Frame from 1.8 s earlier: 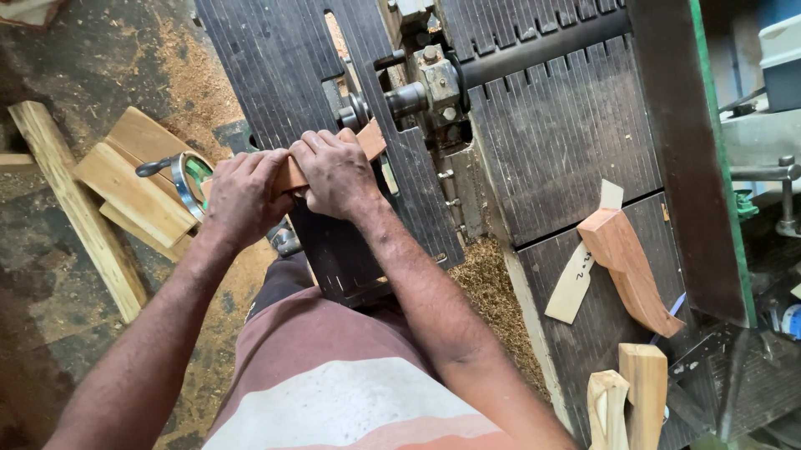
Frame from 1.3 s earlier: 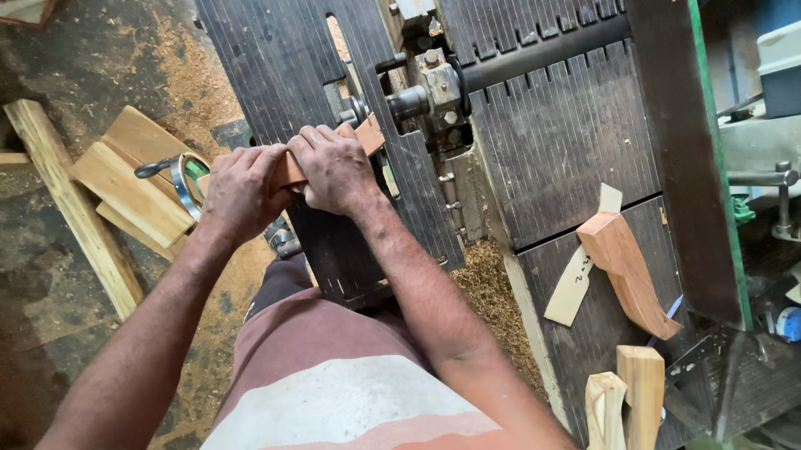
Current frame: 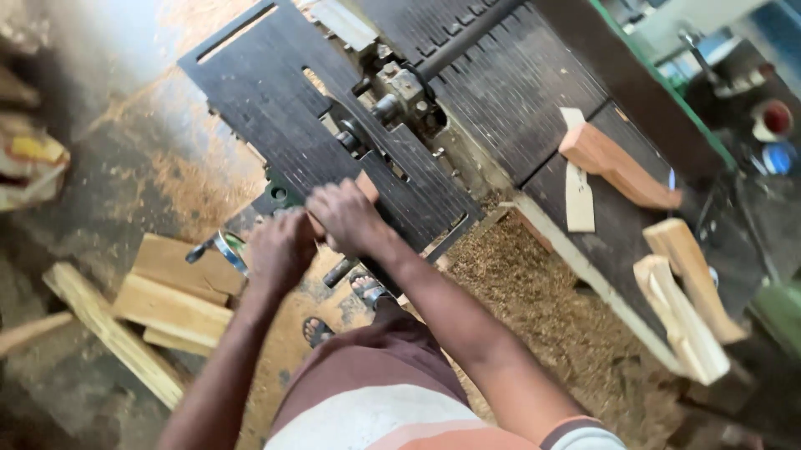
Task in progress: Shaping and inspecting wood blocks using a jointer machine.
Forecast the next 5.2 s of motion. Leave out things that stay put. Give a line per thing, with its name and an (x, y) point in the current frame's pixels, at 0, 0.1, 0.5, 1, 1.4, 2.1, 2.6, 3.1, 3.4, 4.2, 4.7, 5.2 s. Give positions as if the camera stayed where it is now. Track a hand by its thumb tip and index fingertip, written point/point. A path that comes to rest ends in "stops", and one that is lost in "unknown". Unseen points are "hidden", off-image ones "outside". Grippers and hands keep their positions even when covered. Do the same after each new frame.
reddish curved wood block with dark slit: (319, 215) (350, 246) (590, 250) (638, 289) stops
reddish curved wood block with small knot: (618, 167) (618, 167) (618, 167) (597, 151) (517, 194) (344, 259) (348, 253) (348, 248) (347, 246) (343, 237) (331, 226) (325, 224)
left hand: (317, 231)/(304, 219) (333, 262)/(328, 242) (350, 303)/(349, 274) (362, 303)/(358, 277) (342, 305)/(332, 284) (333, 290)/(324, 257) (343, 286)/(330, 250) (339, 275)/(332, 248) (339, 271)/(332, 246) (339, 268)/(327, 236) (324, 259)/(315, 225) (323, 256)/(308, 220)
right hand: (329, 231)/(312, 206) (353, 254)/(341, 233) (563, 263)/(591, 259) (585, 174)/(605, 149) (515, 199)/(510, 175) (350, 272)/(330, 250) (356, 267)/(342, 245) (352, 260)/(341, 239) (354, 261)/(340, 236) (352, 250)/(336, 228) (338, 238)/(322, 220) (335, 234)/(319, 216)

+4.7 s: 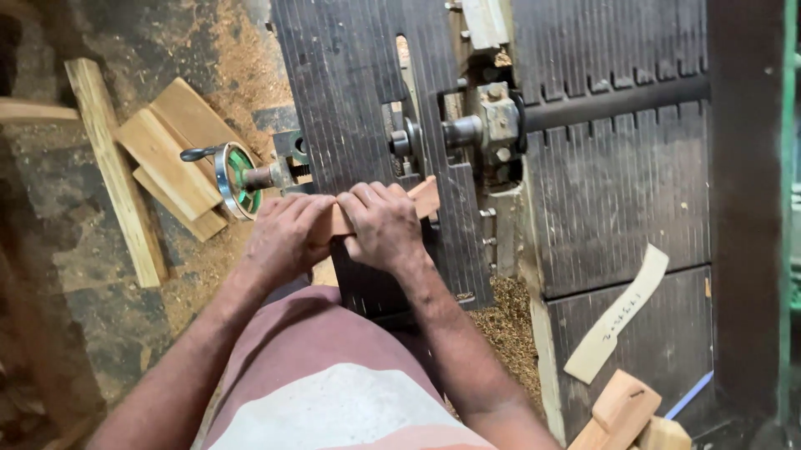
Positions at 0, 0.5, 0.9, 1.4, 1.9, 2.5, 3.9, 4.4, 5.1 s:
reddish curved wood block with small knot: (350, 214) (343, 204) (341, 199) (339, 194) (338, 194) (335, 190) (337, 181) (327, 159) (323, 200)
left hand: (323, 238)/(332, 199) (324, 234)/(327, 188) (324, 232)/(325, 184) (325, 228)/(323, 178) (324, 226)/(323, 177) (323, 223)/(321, 173) (325, 220)/(322, 167) (318, 193)/(313, 143) (307, 233)/(305, 183)
right hand: (351, 227)/(343, 200) (349, 218)/(341, 193) (346, 216)/(339, 187) (346, 211)/(338, 184) (343, 209)/(338, 182) (344, 205)/(338, 178) (342, 200)/(338, 171) (337, 174)/(328, 148) (328, 214)/(317, 190)

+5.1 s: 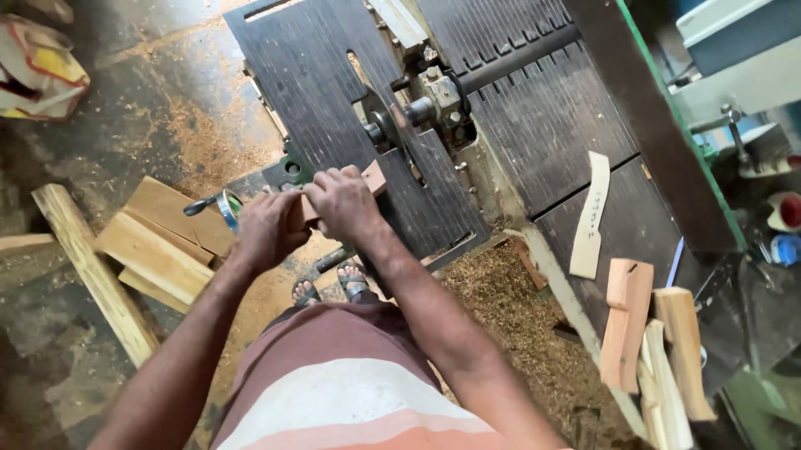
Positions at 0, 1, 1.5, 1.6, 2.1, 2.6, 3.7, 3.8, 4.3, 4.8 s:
reddish curved wood block with dark slit: (625, 325) (625, 325) (625, 325) (625, 325) (625, 325) (625, 325) (650, 363) (653, 364) (748, 377) (623, 344)
reddish curved wood block with small knot: (315, 202) (349, 279) (397, 311) (435, 303) (504, 278) (507, 308) (547, 321) (547, 322) (545, 327) (565, 317)
left hand: (306, 236)/(298, 193) (342, 314)/(359, 285) (403, 344)/(390, 309) (441, 337)/(426, 308) (502, 313)/(487, 278) (504, 323)/(509, 291) (558, 327)/(550, 312) (556, 325)/(548, 313) (557, 323)/(547, 312) (589, 335)/(569, 316)
right hand: (322, 211)/(310, 191) (471, 238)/(474, 229) (662, 63)/(667, 46) (659, 62)/(663, 46) (687, 131)/(710, 111) (628, 399)/(631, 392) (586, 368)/(614, 368) (579, 371)/(622, 362) (699, 397)/(648, 355) (559, 363)/(597, 339)

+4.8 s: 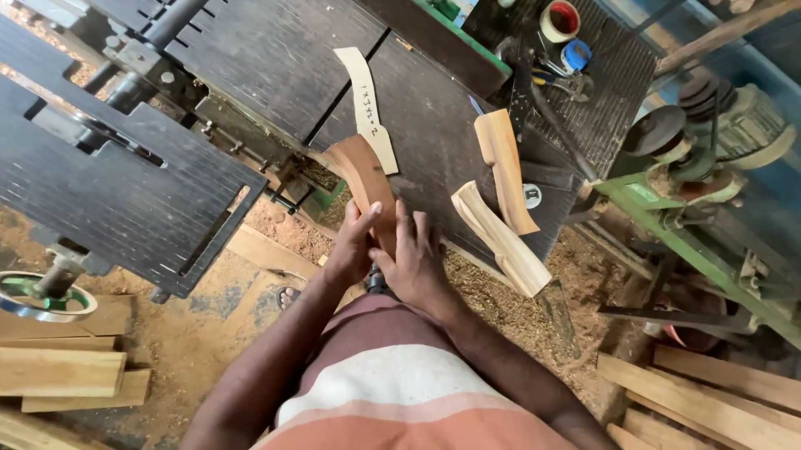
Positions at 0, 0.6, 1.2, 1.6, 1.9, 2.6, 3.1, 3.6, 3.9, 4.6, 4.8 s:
reddish curved wood block with dark slit: (373, 200) (375, 223) (385, 217) hidden hidden hidden (365, 219) (419, 156) (417, 133) (416, 129) (419, 125)
reddish curved wood block with small knot: (354, 204) (359, 219) (373, 213) (353, 213) (352, 214) (351, 217) (350, 219) (398, 149) (397, 124) (393, 119) (396, 115)
golden-brown curved wood block: (506, 171) (505, 171) (452, 192) (369, 213) (361, 223) (348, 224) (385, 224) (441, 168) (436, 152) (437, 146) (440, 143)
pale cream curved wood block: (501, 239) (501, 239) (501, 239) (501, 239) (491, 226) (405, 200) (388, 211) (461, 164) (460, 138) (475, 114) (483, 109)
left hand: (372, 207)/(375, 197) (346, 197)/(381, 207) (362, 194)/(383, 197) (340, 189)/(381, 194) (329, 192)/(372, 197) (329, 194)/(370, 195) (370, 201)/(339, 190) (435, 157)/(383, 129) (429, 134)/(388, 110) (398, 182)/(375, 111) (384, 213)/(383, 138)
right hand: (377, 250)/(406, 201) (503, 191)/(523, 185) (441, 226)/(456, 186) (384, 237)/(413, 190) (472, 267)/(508, 220) (412, 259)/(403, 229) (385, 248)/(415, 206) (449, 187)/(443, 185) (444, 165)/(435, 165) (419, 230)/(460, 165) (415, 227)/(454, 179)

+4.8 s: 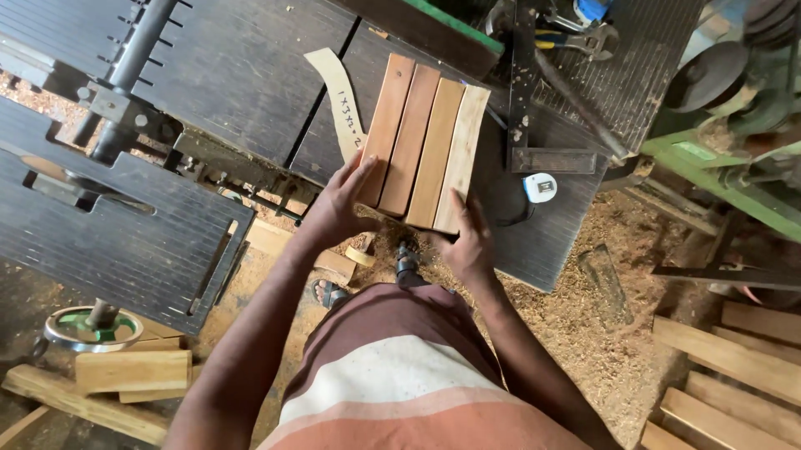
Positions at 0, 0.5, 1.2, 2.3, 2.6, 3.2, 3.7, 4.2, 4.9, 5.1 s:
reddish curved wood block with dark slit: (408, 141) (409, 138) (406, 129) (408, 125) (406, 125) (387, 114) (387, 109) hidden hidden hidden
reddish curved wood block with small knot: (384, 130) (383, 128) (380, 121) (384, 117) (381, 117) (364, 106) (360, 105) hidden hidden hidden
golden-brown curved wood block: (434, 154) (435, 148) (431, 139) (432, 133) (429, 132) (411, 119) (416, 110) hidden hidden hidden
pale cream curved wood block: (461, 160) (460, 152) (456, 138) (458, 131) (454, 131) (435, 119) (444, 104) (263, 289) outside outside
left hand: (384, 235)/(373, 158) (379, 220)/(374, 159) (375, 213)/(372, 155) (397, 213)/(372, 155) (396, 212)/(371, 155) (362, 110)/(354, 116) (364, 132)/(345, 107) (280, 293)/(287, 249) outside outside
right hand: (419, 243)/(453, 189) (418, 227)/(452, 186) (414, 218)/(446, 176) (416, 212)/(448, 170) (415, 209)/(446, 167) (417, 128)/(458, 122) (425, 137)/(446, 107) (318, 286)/(288, 230) outside outside

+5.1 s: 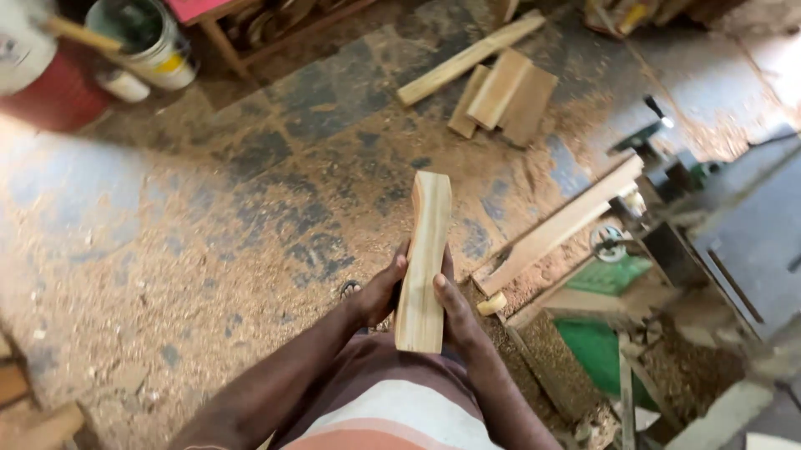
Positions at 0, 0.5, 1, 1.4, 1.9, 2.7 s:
reddish curved wood block with dark slit: hidden hidden (310, 87) (257, 44) outside outside
reddish curved wood block with small knot: hidden (346, 174) (315, 76) (275, 36) outside outside
golden-brown curved wood block: hidden (358, 185) (307, 104) (239, 53) outside outside
pale cream curved wood block: (424, 262) (369, 186) (296, 120) (219, 60) outside outside
left hand: (401, 255)/(423, 237) (327, 173)/(336, 168) (269, 98)/(310, 94) (252, 49)/(281, 51) (182, 6)/(214, 16) outside
right hand: (441, 279)/(437, 248) (392, 183)/(368, 201) (302, 113)/(315, 75) (262, 19)/(276, 9) (367, 173)/(369, 177) outside

